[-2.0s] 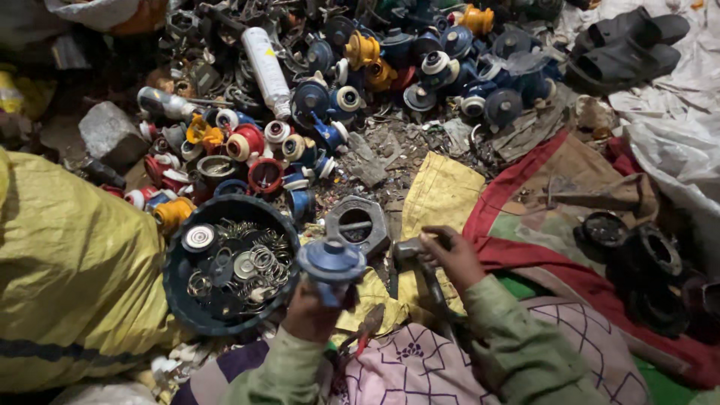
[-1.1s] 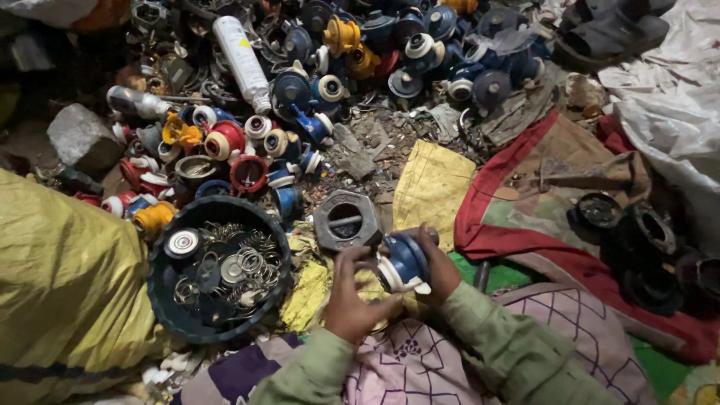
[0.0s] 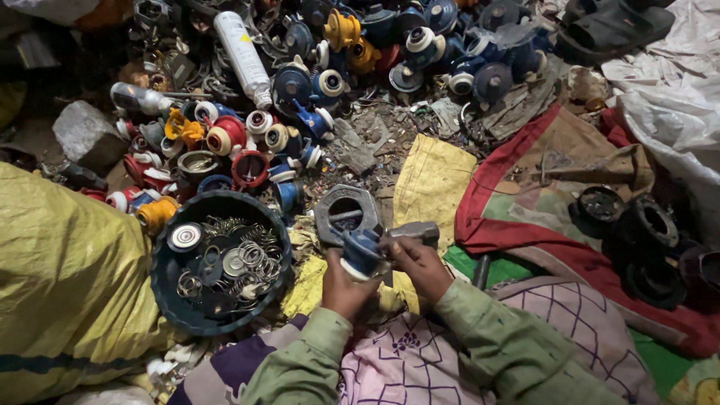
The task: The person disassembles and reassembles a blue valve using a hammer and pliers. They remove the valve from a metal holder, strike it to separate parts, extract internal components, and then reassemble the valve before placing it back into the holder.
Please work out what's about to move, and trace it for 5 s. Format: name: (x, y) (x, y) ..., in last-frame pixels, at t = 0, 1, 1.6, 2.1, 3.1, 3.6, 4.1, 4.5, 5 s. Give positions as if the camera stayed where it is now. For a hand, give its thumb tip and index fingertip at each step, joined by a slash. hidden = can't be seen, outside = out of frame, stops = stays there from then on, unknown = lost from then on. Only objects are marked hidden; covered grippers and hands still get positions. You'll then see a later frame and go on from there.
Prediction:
blue valve: (362, 254) (344, 233) (317, 226) (333, 232) (320, 259) (343, 256) (343, 241) (342, 243) (339, 263)
round blue valve cap: hidden hidden hidden (483, 158) (486, 152) (468, 171) (185, 152) hidden hidden
left hand: (379, 277)/(346, 252) (363, 251)/(324, 228) (359, 242)/(310, 222) (356, 249)/(318, 227) (344, 285)/(335, 253) (365, 284)/(344, 248) (369, 256)/(335, 242) (362, 260)/(324, 249) (359, 280)/(336, 263)
right hand: (394, 248)/(380, 248) (394, 252)/(395, 248) (394, 254)/(397, 248) (392, 254)/(395, 249) (476, 166)/(495, 148) (481, 168)/(484, 162) (264, 160)/(252, 141) (268, 186)/(267, 166) (433, 181)/(445, 159)

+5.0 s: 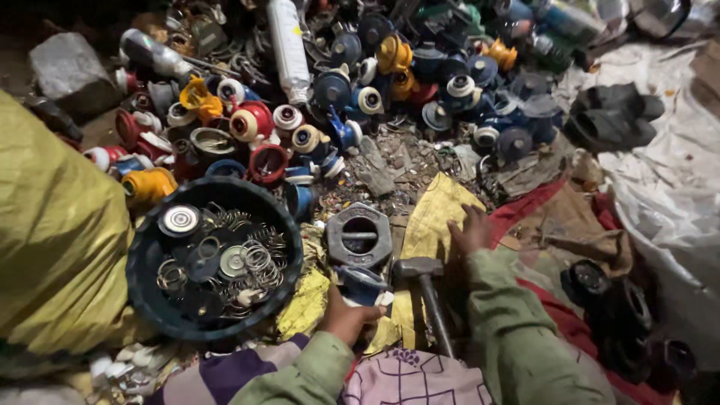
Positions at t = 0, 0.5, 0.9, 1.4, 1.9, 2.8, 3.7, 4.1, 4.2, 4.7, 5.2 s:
blue valve: (360, 286) (363, 286) (360, 277) (361, 271) (342, 265) (350, 268) (350, 269) (347, 272) (352, 271) stops
steel hammer: (428, 290) (428, 290) (428, 290) (428, 290) (417, 284) (428, 264) (420, 249) (386, 275) (409, 258) (393, 261) (379, 264)
left hand: (382, 308)/(353, 285) (383, 310)/(344, 289) (385, 300)/(342, 276) (379, 301)/(343, 257) (358, 289)/(330, 260) (367, 295)/(344, 271) (369, 294)/(347, 271) (368, 290)/(348, 270) (366, 291)/(345, 270) (368, 296)/(344, 270) (368, 290)/(335, 271)
right hand: (448, 221)/(464, 203) (434, 215)/(452, 192) (378, 247)/(381, 205) (456, 286)/(457, 269) (412, 302)/(434, 305) (421, 299)/(426, 273) (417, 276)/(426, 266) (404, 296)/(399, 268) (417, 291)/(423, 273) (407, 294)/(410, 256) (400, 298)/(393, 265)

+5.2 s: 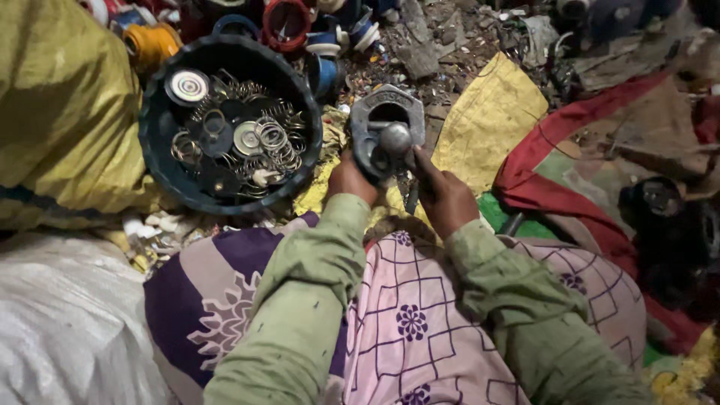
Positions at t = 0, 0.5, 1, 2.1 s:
steel hammer: (403, 150) (445, 150) (432, 158) (459, 147)
right hand: (421, 190)/(419, 152) (435, 183)/(440, 163) (435, 188)/(427, 173) (451, 196)/(468, 188)

